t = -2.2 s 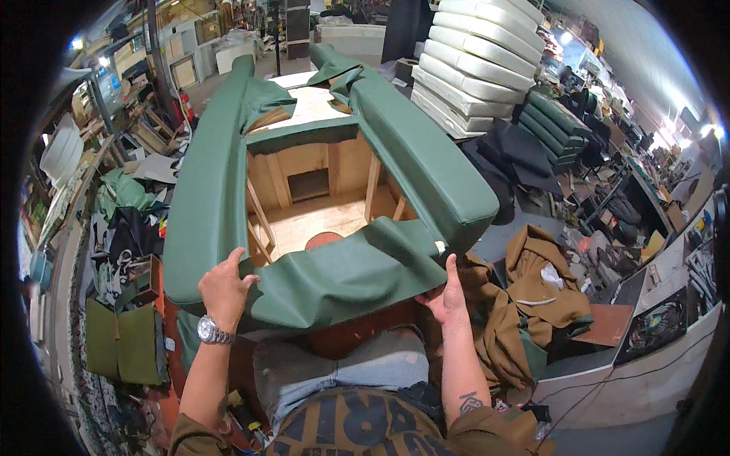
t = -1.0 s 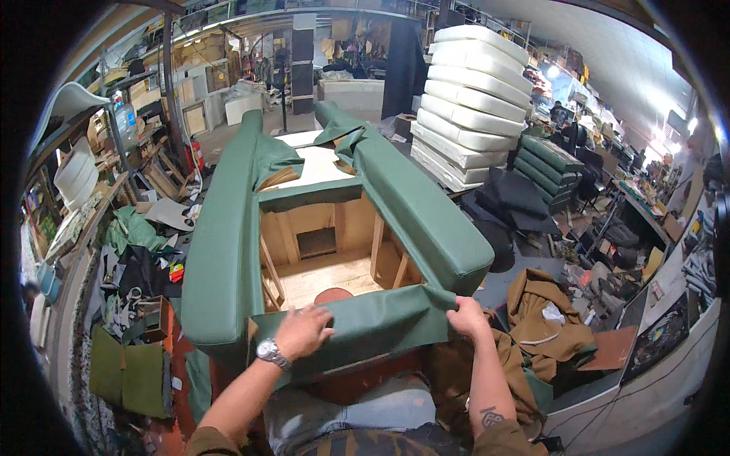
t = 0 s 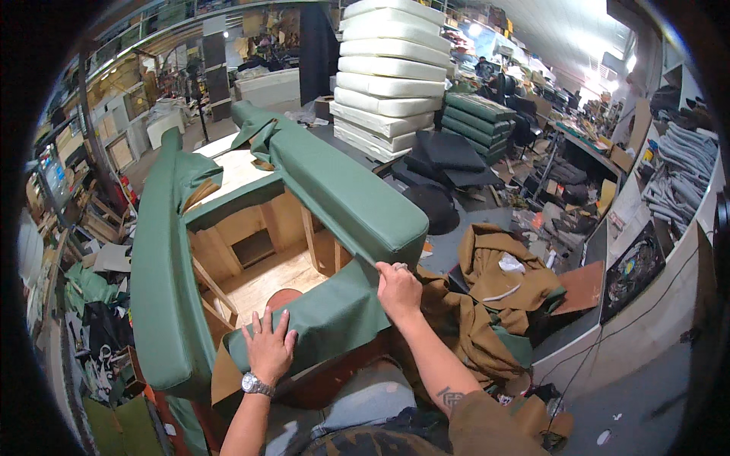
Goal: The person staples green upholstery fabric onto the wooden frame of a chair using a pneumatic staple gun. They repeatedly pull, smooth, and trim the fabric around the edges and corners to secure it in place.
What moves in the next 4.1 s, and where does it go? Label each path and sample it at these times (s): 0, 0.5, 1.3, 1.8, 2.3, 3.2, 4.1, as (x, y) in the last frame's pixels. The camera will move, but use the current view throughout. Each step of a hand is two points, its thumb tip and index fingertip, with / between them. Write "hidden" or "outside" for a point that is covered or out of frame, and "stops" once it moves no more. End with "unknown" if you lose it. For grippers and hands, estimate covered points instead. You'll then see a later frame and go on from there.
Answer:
green upholstery fabric panel with brown backing: (319, 323) (306, 329) (307, 326) (309, 327) (309, 330) (312, 333) (301, 334)
left hand: (296, 334)/(285, 314) (365, 295)/(351, 275) (363, 293)/(347, 272) (301, 363)/(283, 339) (267, 357)/(240, 342) (260, 363)/(238, 343) (262, 360)/(244, 342)
right hand: (382, 272)/(381, 266) (378, 272)/(386, 273) (381, 288)/(389, 283) (385, 280)/(393, 279) (389, 269)/(399, 270) (382, 274)/(391, 271) (311, 333)/(311, 309)

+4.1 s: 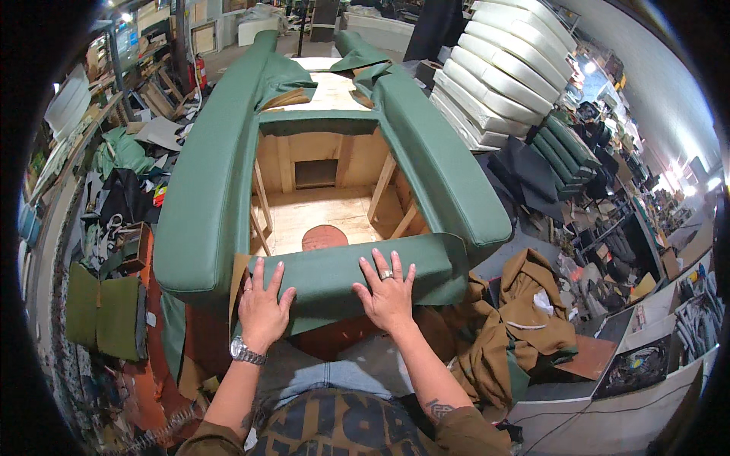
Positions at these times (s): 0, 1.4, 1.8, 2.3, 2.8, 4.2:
green upholstery fabric panel with brown backing: (344, 282) (342, 284) (349, 281) (350, 287) (358, 274) (403, 280)
left hand: (292, 293)/(280, 266) (301, 282)/(283, 259) (310, 253)/(296, 261) (297, 255)/(287, 262) (324, 295)/(344, 257) (420, 242)/(428, 245)
right hand: (354, 285)/(364, 261) (395, 255)/(402, 239) (390, 243)/(397, 243) (385, 247)/(389, 245) (361, 293)/(370, 260) (438, 300)/(435, 294)

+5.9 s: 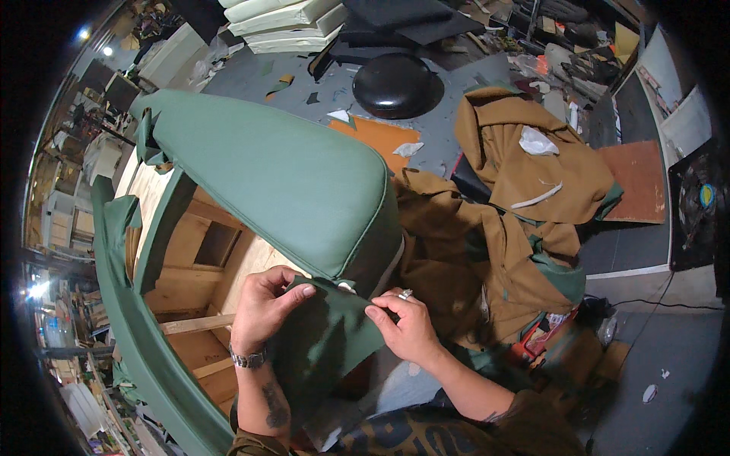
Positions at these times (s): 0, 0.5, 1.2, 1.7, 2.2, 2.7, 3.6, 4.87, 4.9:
green upholstery fabric panel with brown backing: (310, 356) (314, 354) (317, 355) (318, 354) (320, 351) (290, 347) (287, 355) (301, 363) (302, 362)
left hand: (310, 292)/(302, 290) (316, 277)/(314, 272) (317, 274)/(315, 269) (327, 281)/(315, 268) (331, 273)/(313, 263) (343, 298)/(331, 271) (356, 287)/(313, 258) (280, 398)/(255, 391) (281, 398)/(256, 391)
right hand: (365, 311)/(373, 302) (360, 304)/(365, 300) (361, 296)/(367, 293) (362, 294)/(368, 293) (363, 290)/(364, 293) (357, 279)/(358, 280) (363, 277)/(363, 276) (314, 284)/(303, 268) (316, 276)/(306, 262)

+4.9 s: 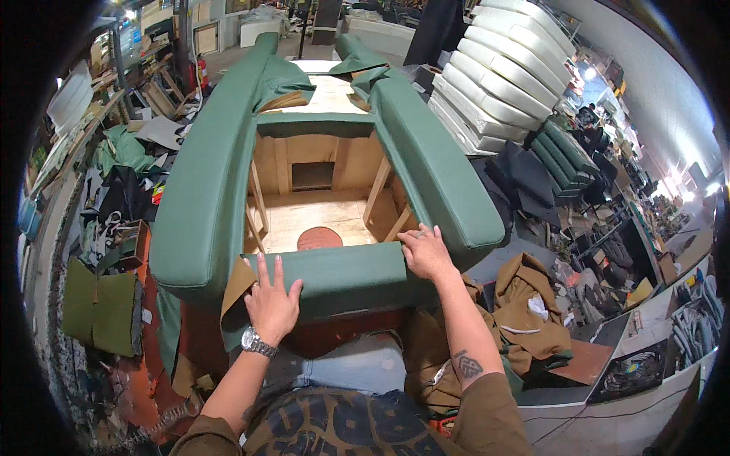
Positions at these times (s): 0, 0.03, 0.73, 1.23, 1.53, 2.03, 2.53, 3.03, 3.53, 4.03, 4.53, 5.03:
left hand: (295, 285)/(275, 263) (296, 286)/(276, 264) (269, 283)/(256, 256) (262, 291)/(258, 263) (305, 312)/(302, 281) (334, 289)/(324, 260) (328, 250)/(313, 268) (331, 245)/(313, 264) (330, 243)/(315, 260) (329, 245)/(314, 260) (331, 245)/(313, 264) (342, 252)/(339, 250)
right hand: (403, 248)/(400, 236) (409, 246)/(405, 235) (412, 245)/(413, 242) (414, 251)/(412, 246) (401, 254)/(400, 241) (339, 280)/(334, 257) (335, 244)/(340, 251) (350, 306)/(342, 306) (387, 270)/(348, 277) (374, 285)/(346, 278) (349, 288)/(346, 288) (351, 240)/(360, 243)

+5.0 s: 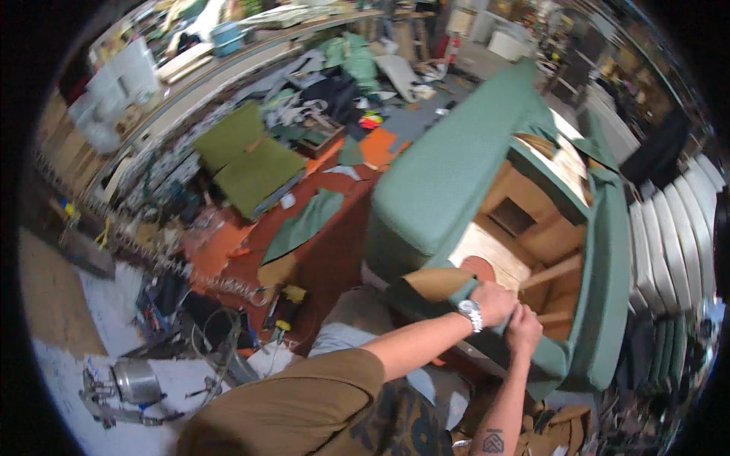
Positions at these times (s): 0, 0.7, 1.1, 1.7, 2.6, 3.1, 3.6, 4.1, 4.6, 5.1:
green upholstery fabric panel with brown backing: (485, 331) (490, 334) (483, 328) (496, 328) (496, 328) (493, 328) (502, 334) (498, 337) (503, 324) (496, 335)
yellow and black pneumatic staple gun: (286, 307) (289, 311) (275, 299) (450, 289) (675, 396) (651, 266) (546, 292) (516, 316) (543, 291) outside
left hand: (505, 309)/(503, 305) (302, 327)/(282, 318) (286, 309)/(277, 305) (419, 291)/(441, 287) outside/(644, 418) (498, 366)/(506, 331) (502, 335)/(502, 329) (498, 340)/(499, 316) (501, 320)/(511, 289) (497, 370)/(519, 325)
right hand: (518, 306)/(518, 313) (528, 313)/(526, 321) (515, 314)/(515, 320) (461, 391)/(497, 378) unknown

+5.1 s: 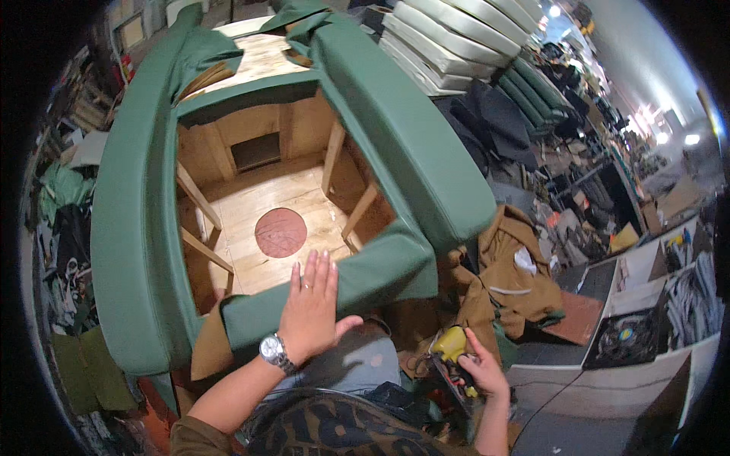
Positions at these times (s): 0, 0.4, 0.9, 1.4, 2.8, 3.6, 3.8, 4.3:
green upholstery fabric panel with brown backing: (319, 296) (321, 284) (336, 277) (338, 285) (309, 278) (310, 271) (310, 270) (314, 276)
yellow and black pneumatic staple gun: (454, 363) (414, 383) (501, 389) stops
left hand: (359, 319)/(330, 263) (362, 302)/(352, 257) (378, 222)/(367, 201) (386, 232)/(372, 217) (399, 239)/(394, 219) (391, 251)/(382, 214) stops
right hand: (458, 362)/(465, 334) (409, 381)/(419, 366) (403, 282)/(419, 270) (407, 268)/(409, 269) (396, 255)/(386, 259) (385, 262)/(378, 261) stops

